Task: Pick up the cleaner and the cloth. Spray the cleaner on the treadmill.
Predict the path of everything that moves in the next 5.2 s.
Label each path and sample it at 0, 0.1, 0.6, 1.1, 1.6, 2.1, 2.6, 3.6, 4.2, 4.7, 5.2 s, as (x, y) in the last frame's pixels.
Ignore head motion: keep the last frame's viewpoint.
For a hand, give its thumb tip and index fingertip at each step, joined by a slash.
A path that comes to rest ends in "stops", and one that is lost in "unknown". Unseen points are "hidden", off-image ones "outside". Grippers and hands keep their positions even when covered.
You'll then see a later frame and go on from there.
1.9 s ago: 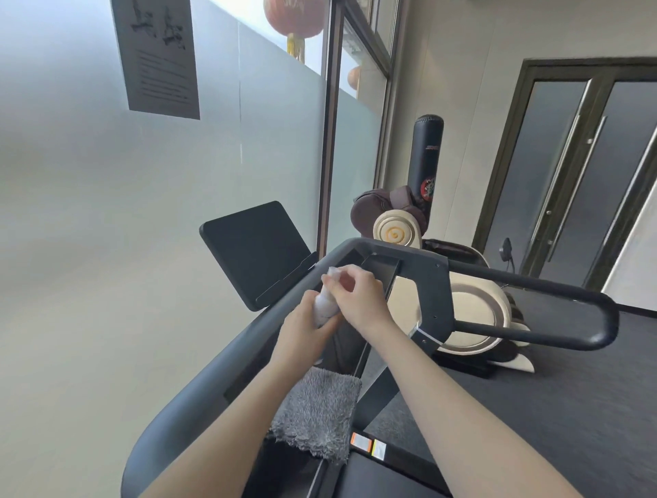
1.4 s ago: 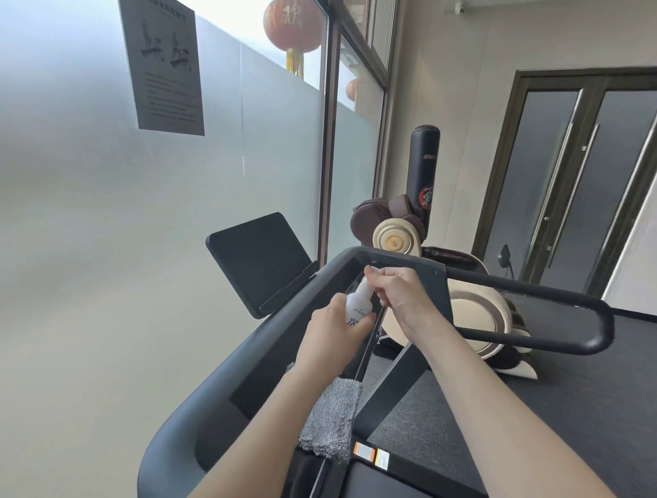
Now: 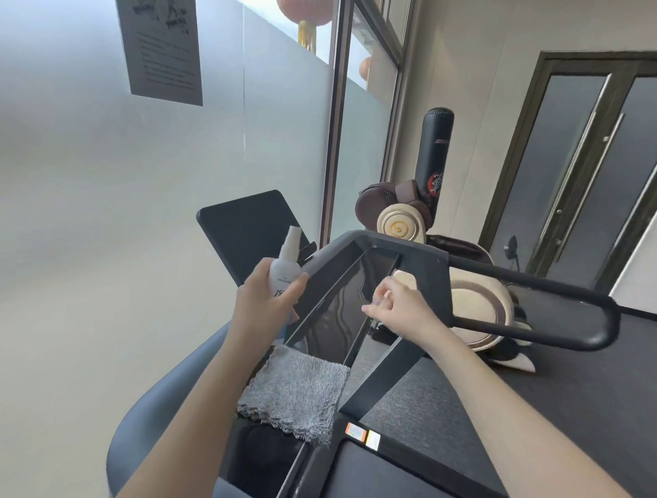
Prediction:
white spray bottle: (284, 275) (275, 282) (249, 305) (261, 304) (262, 311) (269, 308) (333, 318) outside outside outside outside
gray fluffy cloth: (295, 392) (295, 392) (295, 392) (295, 392) (286, 405) (302, 389) (433, 392) hidden outside outside outside
small clear bottle cap: (351, 309) (351, 312) (308, 325) (307, 332) (307, 332) (307, 332) (307, 332) (307, 332) hidden hidden hidden
left hand: (302, 274)/(292, 273) (293, 278)/(281, 278) (267, 301)/(256, 304) (281, 298)/(267, 298) (282, 305)/(266, 305) (292, 303)/(278, 303) (361, 312)/(345, 313) outside outside outside outside
right hand: (363, 304)/(376, 302) (335, 317)/(347, 311) (299, 332)/(302, 326) (328, 328)/(331, 331) (280, 351)/(281, 351) (313, 324)/(313, 326) (435, 310)/(436, 307) unknown

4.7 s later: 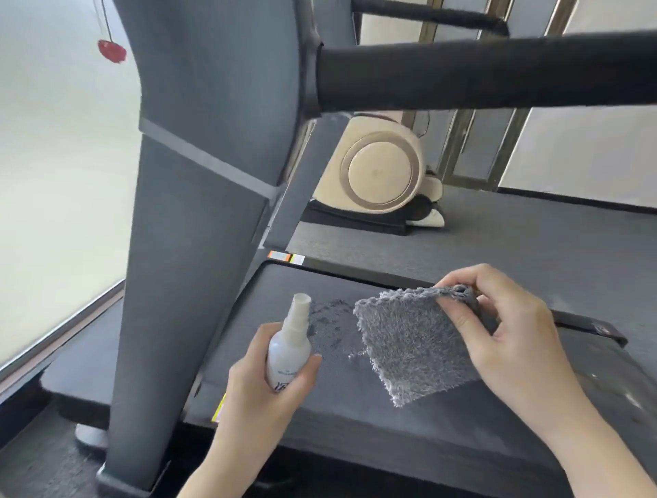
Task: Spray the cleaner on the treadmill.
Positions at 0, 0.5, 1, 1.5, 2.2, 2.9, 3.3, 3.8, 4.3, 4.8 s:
white spray bottle: (287, 357) (267, 338) (289, 328) (288, 294) (243, 328) (209, 355) (217, 354) (247, 346) (268, 302) (289, 289)
gray fluffy cloth: (419, 343) (402, 357) (363, 320) (342, 294) (308, 313) (311, 324) (309, 326) (320, 326) (333, 311) (344, 307)
left hand: (322, 367)/(308, 345) (295, 335)/(278, 334) (312, 321)/(296, 322) (305, 290)/(290, 288) (260, 311)/(250, 321) (239, 321)/(222, 348) (244, 322)/(225, 351) (270, 319)/(252, 339) (288, 281)/(278, 301) (312, 273)/(299, 288)
right hand: (433, 303)/(433, 300) (412, 311)/(412, 312) (367, 288)/(368, 287) (343, 274)/(344, 272) (306, 295)/(307, 295) (312, 306)/(313, 306) (310, 308)/(310, 308) (319, 307)/(320, 307) (333, 294)/(333, 295) (343, 289)/(343, 289)

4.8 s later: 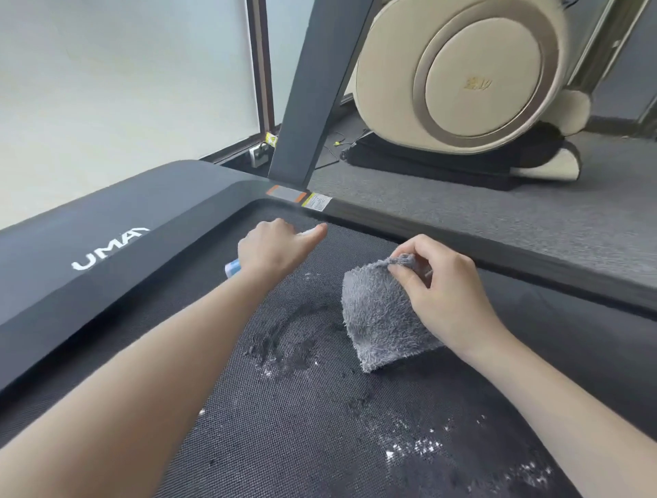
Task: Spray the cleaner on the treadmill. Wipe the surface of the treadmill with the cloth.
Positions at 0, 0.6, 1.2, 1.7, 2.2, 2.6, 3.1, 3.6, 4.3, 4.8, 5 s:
white spray bottle: (267, 253) (218, 312) outside outside outside outside outside outside outside outside outside
gray fluffy cloth: (388, 313) (407, 318) (362, 357) (292, 387) (97, 429) (92, 416) (118, 386) (130, 384) outside (58, 448) (54, 444)
left hand: (323, 221)/(292, 252) (292, 282)/(239, 313) (137, 490)/outside outside outside outside outside outside outside outside outside
right hand: (391, 264)/(391, 265) (415, 266)/(417, 271) (369, 288)/(371, 289) (285, 319)/(286, 320) (55, 367)/(57, 363) outside/(26, 404) (39, 416)/(27, 372) (81, 403)/(65, 360) outside outside outside

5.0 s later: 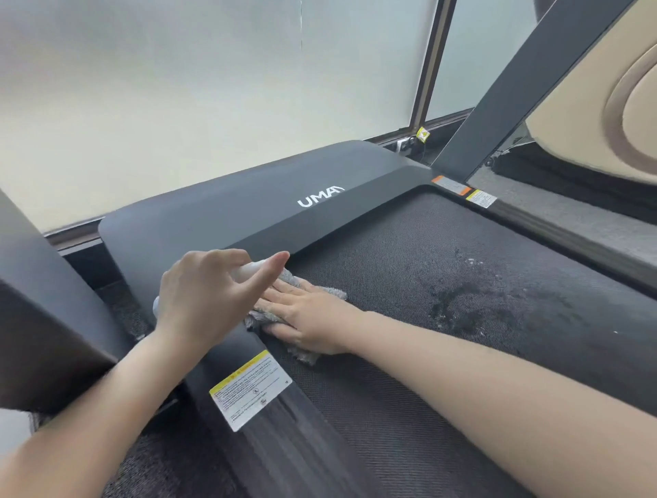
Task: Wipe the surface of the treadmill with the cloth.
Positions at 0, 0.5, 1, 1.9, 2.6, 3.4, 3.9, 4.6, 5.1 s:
white spray bottle: (210, 286) (221, 276) (250, 259) (299, 233) (315, 231) (313, 238) (294, 256) (305, 271) (351, 284)
gray fluffy cloth: (296, 313) (295, 310) (309, 302) (392, 235) (469, 223) (383, 296) (353, 376) (408, 297) (478, 259)
left hand: (283, 256)/(230, 287) (292, 240)/(243, 279) (320, 237)/(269, 271) (356, 222)/(310, 251) (365, 223)/(317, 247) (377, 224)/(320, 251) (371, 242)/(302, 266) (377, 259)/(313, 287) (418, 277)/(349, 298)
right hand: (268, 321)/(248, 288) (268, 316)/(254, 284) (283, 303)/(272, 272) (375, 233)/(371, 212) (457, 219)/(464, 204) (365, 297)/(352, 265) (337, 390)/(311, 350) (393, 295)/(380, 268) (465, 256)/(462, 234)

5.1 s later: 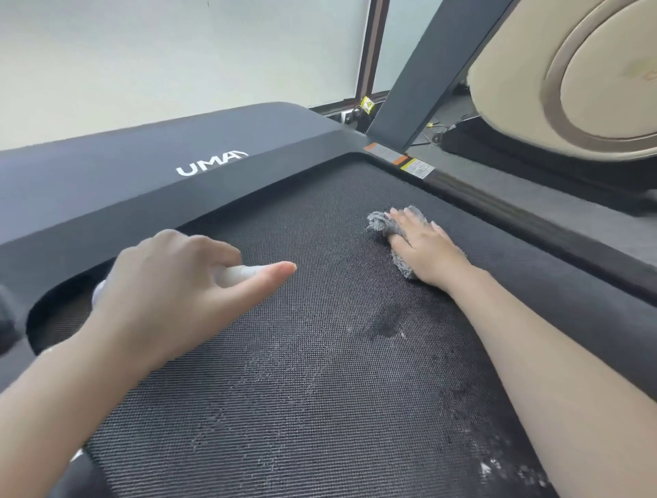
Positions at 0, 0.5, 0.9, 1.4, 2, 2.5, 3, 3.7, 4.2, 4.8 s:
white spray bottle: (183, 284) (224, 271) (220, 274) (152, 325) (81, 364) (119, 367) (280, 256) (385, 207) (410, 235) (255, 385)
gray fluffy cloth: (408, 238) (458, 224) (440, 251) (377, 337) outside (464, 432) (464, 437) (464, 431) (462, 427) (465, 422)
left hand: (291, 268)/(194, 305) (314, 249)/(246, 282) (326, 257)/(227, 286) (287, 316)/(175, 333) (249, 357)/(123, 363) (270, 338)/(154, 363) (388, 226)/(309, 262) (471, 185)/(413, 214) (505, 218)/(436, 243) (392, 382)/(282, 394)
right hand: (393, 235)/(390, 208) (446, 221)/(451, 203) (421, 244)/(418, 217) (346, 337)/(332, 288) outside/(283, 449) (427, 424)/(408, 367) (439, 442)/(409, 366) (436, 435)/(410, 362) (437, 432)/(413, 360) (434, 424)/(413, 363)

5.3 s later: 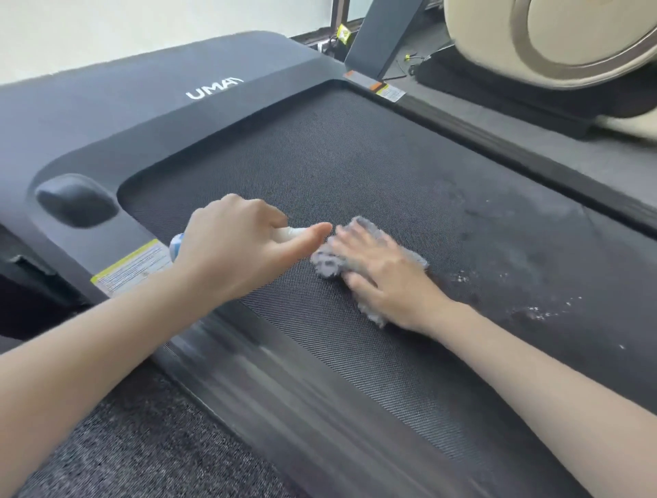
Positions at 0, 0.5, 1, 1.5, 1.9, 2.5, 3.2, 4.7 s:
white spray bottle: (238, 241) (203, 190) (254, 174) (309, 172) (310, 178) (288, 174) (280, 182) (410, 192)
gray fluffy cloth: (364, 265) (282, 245) (347, 166) (433, 151) (451, 160) (401, 193) (328, 322) (488, 173)
left hand: (328, 229)/(251, 247) (287, 164)/(222, 204) (326, 154)/(266, 183) (376, 160)/(315, 178) (378, 166)/(314, 185) (369, 159)/(296, 182) (370, 162)/(285, 191) (480, 195)/(407, 203)
right hand: (344, 270)/(328, 233) (265, 251)/(245, 214) (337, 163)/(334, 138) (424, 147)/(431, 132) (440, 158)/(448, 141) (382, 188)/(379, 163) (320, 344)/(286, 309) (481, 172)/(486, 154)

